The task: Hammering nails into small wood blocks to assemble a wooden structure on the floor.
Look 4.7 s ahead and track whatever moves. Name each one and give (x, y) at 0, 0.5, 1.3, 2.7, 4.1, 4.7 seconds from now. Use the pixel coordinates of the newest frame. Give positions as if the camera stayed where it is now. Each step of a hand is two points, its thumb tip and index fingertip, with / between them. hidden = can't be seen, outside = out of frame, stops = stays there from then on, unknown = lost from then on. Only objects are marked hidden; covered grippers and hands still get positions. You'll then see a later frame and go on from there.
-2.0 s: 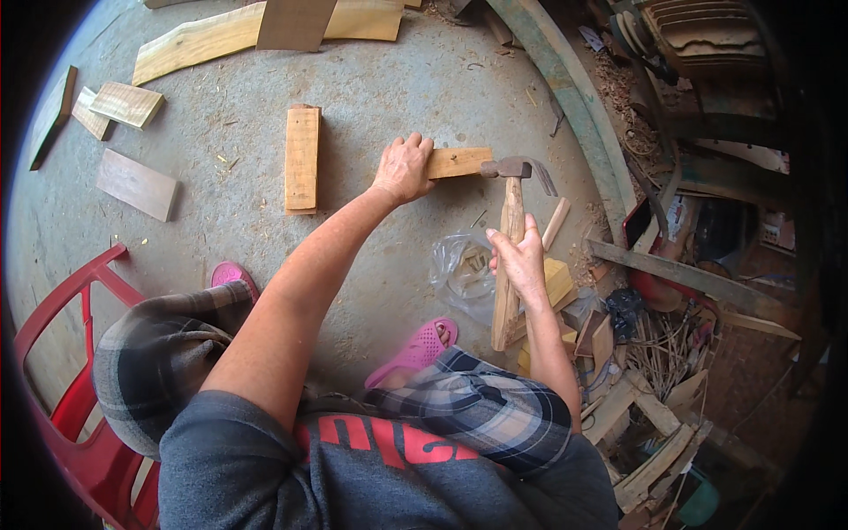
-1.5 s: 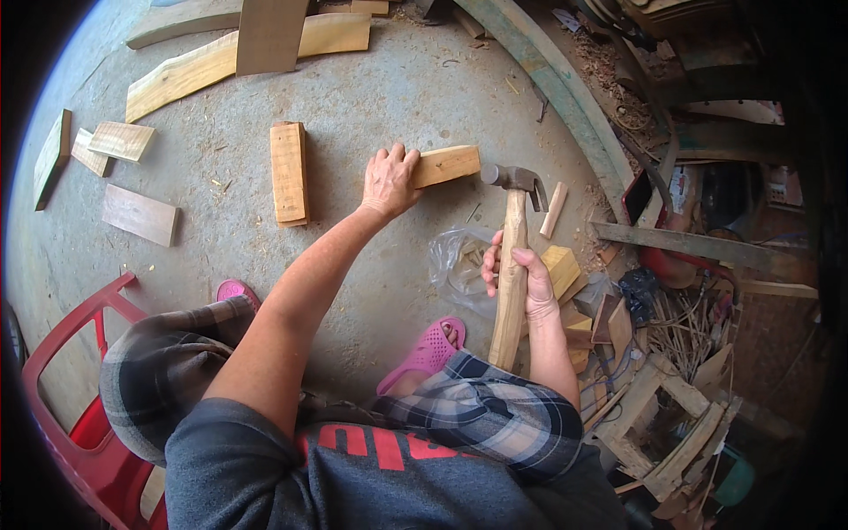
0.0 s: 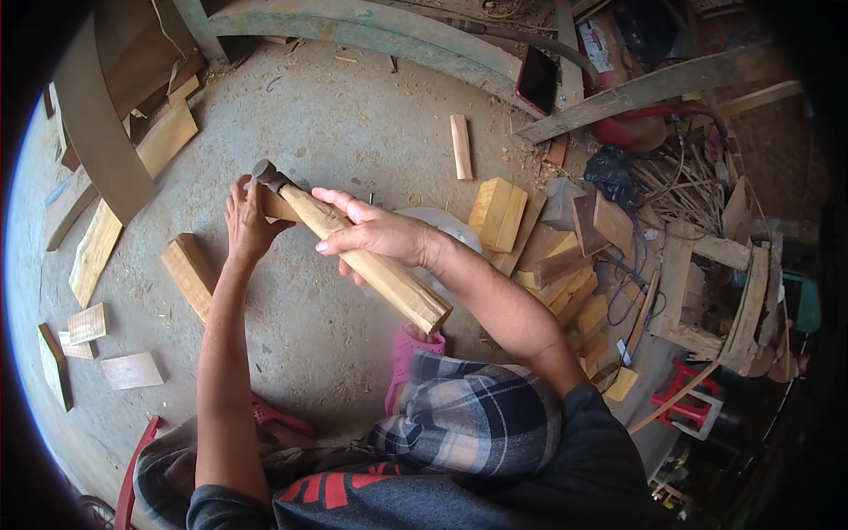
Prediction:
claw hammer with wooden handle: (342, 238) (324, 254) (353, 222) (356, 206) (368, 199) (372, 208)
nailed wood block assembly: (276, 203) (284, 217) (284, 217) (329, 200) (320, 205) (312, 204)
short narrow wood stick: (461, 147) (461, 147) hidden hidden (295, 176) (270, 182)
left hand: (286, 222)/(265, 176) (443, 206)/(438, 195) (397, 289)/(387, 271) (310, 214)/(295, 158) (302, 203)/(284, 177) (280, 211)/(256, 181)
right hand: (321, 248)/(322, 196) (307, 255)/(298, 194) (351, 233)/(327, 192) (354, 218)/(346, 177) (384, 229)/(380, 192) (359, 243)/(371, 198)

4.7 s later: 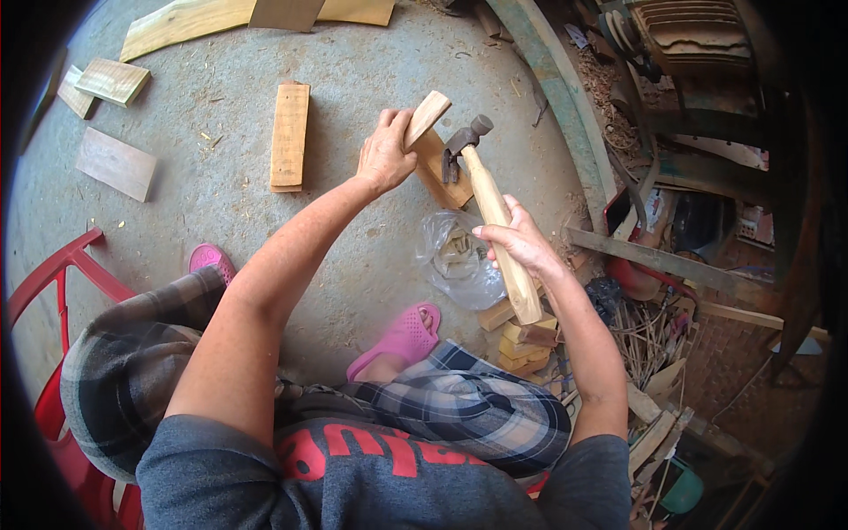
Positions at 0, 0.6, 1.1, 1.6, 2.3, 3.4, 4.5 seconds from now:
claw hammer with wooden handle: (493, 212) (480, 231) (476, 246) (473, 239) (475, 251) (486, 238) (480, 238)
nailed wood block assembly: (437, 168) (439, 179) (435, 187) (425, 193) stops
short narrow wood stick: (420, 123) (402, 179) (399, 173) (415, 106) (418, 159) (367, 178) hidden
left hand: (407, 150)/(409, 112) (426, 206)/(394, 182) (407, 190)/(393, 174) (422, 117)/(412, 109) (434, 164)/(435, 161) (402, 263)/(390, 245) (425, 165)/(420, 160)
right hand: (474, 229)/(489, 203) (462, 227)/(471, 215) (459, 248)/(473, 230) (472, 275)/(477, 236) (468, 272)/(476, 244) (511, 327)/(519, 265) (502, 330)/(516, 270)

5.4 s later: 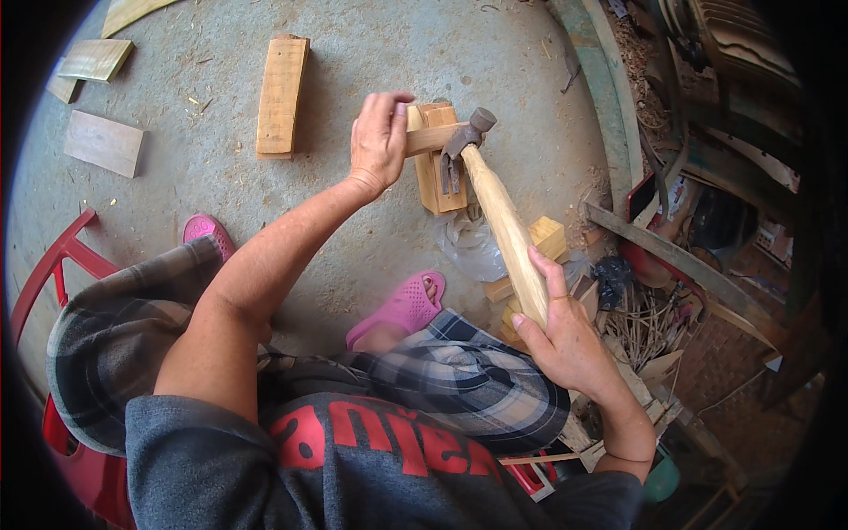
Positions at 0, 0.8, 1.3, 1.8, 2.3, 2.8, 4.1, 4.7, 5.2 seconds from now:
claw hammer with wooden handle: (501, 212) (502, 221) (485, 227) (486, 219) (495, 216) (476, 221) (515, 185) (451, 203) (454, 173)
nailed wood block assembly: (439, 159) (439, 159) (439, 159) (439, 159) (439, 159) (430, 150) (437, 139) (404, 123) (400, 125)
short narrow wood stick: (432, 138) (449, 139) (456, 146) (446, 144) (423, 98) stops
left hand: (409, 125)/(407, 117) (431, 144)/(441, 120) (441, 148)/(450, 135) (434, 143)/(440, 132) (407, 162)/(400, 136) (456, 184)/(398, 163) (475, 181)/(432, 158) (400, 166)/(382, 137) (409, 165)/(386, 143)
right hand: (523, 318)/(538, 249) (516, 317)/(531, 250) (478, 318)/(505, 277) (501, 325)/(515, 265) (513, 324)/(525, 259) (483, 335)/(503, 262) (576, 296)/(559, 208) (430, 274)/(436, 242) (444, 258)/(451, 257)

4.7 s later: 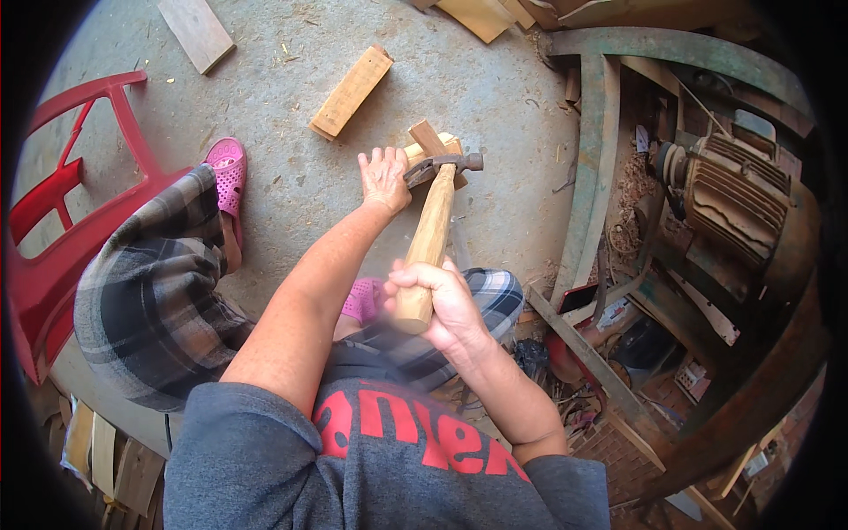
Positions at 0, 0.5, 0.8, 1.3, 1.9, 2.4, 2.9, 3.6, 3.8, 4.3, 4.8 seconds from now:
claw hammer with wooden handle: (431, 232) (443, 214) (450, 222) (458, 243) (423, 238) (435, 247) (443, 261) (457, 275) (456, 277) (439, 253) (461, 276)
nailed wood block assembly: (421, 159) (418, 161) (419, 168) (417, 171) (414, 161) (421, 165) (439, 158) (459, 169) (462, 177) (442, 166) (425, 171)
left hand: (401, 189)/(400, 160) (407, 191)/(400, 166) (410, 194)/(401, 168) (417, 199)/(402, 176) (408, 179)/(399, 166) (411, 186)/(419, 162) (410, 188)/(422, 157) (425, 177)/(451, 175) (433, 188)/(459, 188) (402, 193)/(427, 198) (439, 181)/(447, 139)
right hand: (395, 270)/(406, 253) (410, 263)/(413, 266) (421, 288)/(424, 281) (437, 308)/(438, 301) (401, 260)/(407, 245) (421, 267)/(414, 251) (455, 269)/(435, 258) (467, 306)/(446, 295) (464, 312)/(448, 301) (418, 271)/(425, 258) (430, 296)/(443, 273)

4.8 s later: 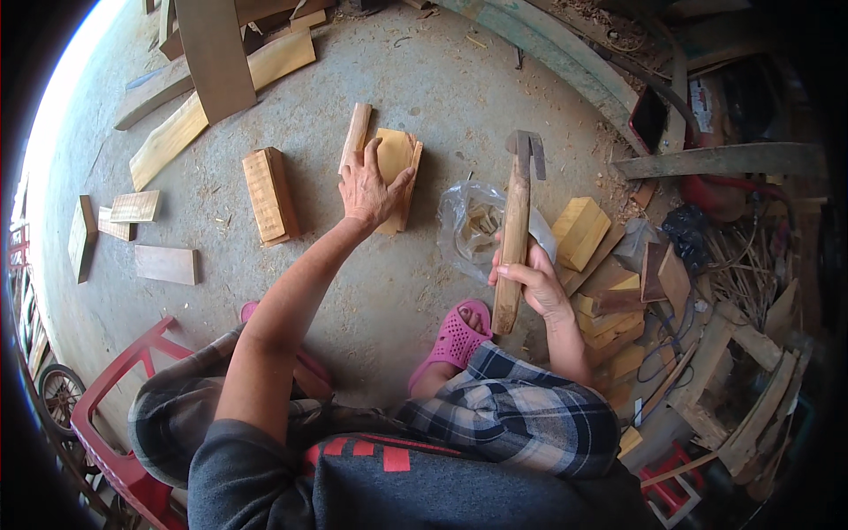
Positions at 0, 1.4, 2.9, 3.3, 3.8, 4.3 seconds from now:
claw hammer with wooden handle: (515, 223) (498, 173) (483, 239) (491, 245) (483, 225) (502, 224)
nailed wood block assembly: (394, 179) (404, 125) (437, 207) (447, 257) (418, 168) (421, 166)
left hand: (411, 172)/(377, 139) (411, 133)/(400, 96) (448, 171)/(417, 154) (457, 244)/(427, 216) (425, 187)/(419, 137) (436, 175)/(421, 136)
right hand: (503, 271)/(500, 238) (475, 204)/(487, 195) (469, 266)/(475, 249) (474, 275)/(479, 262) (473, 263)/(489, 242) (489, 253)/(506, 240)

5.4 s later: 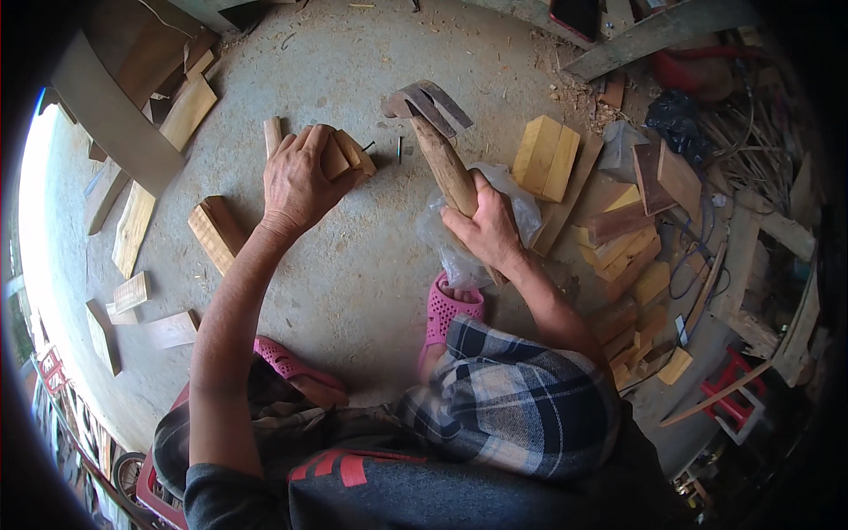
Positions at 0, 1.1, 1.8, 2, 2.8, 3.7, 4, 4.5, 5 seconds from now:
claw hammer with wooden handle: (448, 170) (445, 176) (422, 167) (436, 149) (440, 131) (409, 134) (419, 150) (431, 138) (410, 140)
nailed wood block assembly: (342, 159) (360, 141) (351, 145) (357, 137) (354, 137) (354, 136) (352, 143) (356, 136) (319, 126)
left hand: (355, 172)/(335, 136) (366, 173)/(326, 145) (355, 168)/(326, 151) (356, 168)/(327, 150) (355, 167)/(323, 150) (353, 167)/(324, 151) (356, 167)/(326, 150) (356, 165)/(324, 149) (326, 140)/(297, 111)
right hand: (443, 211)/(457, 189) (435, 205)/(444, 186) (417, 185)/(424, 167) (421, 178)/(427, 158) (414, 173)/(427, 150) (397, 166)/(412, 144) (410, 179)/(416, 153) (413, 171)/(424, 149) (412, 188)/(424, 144)

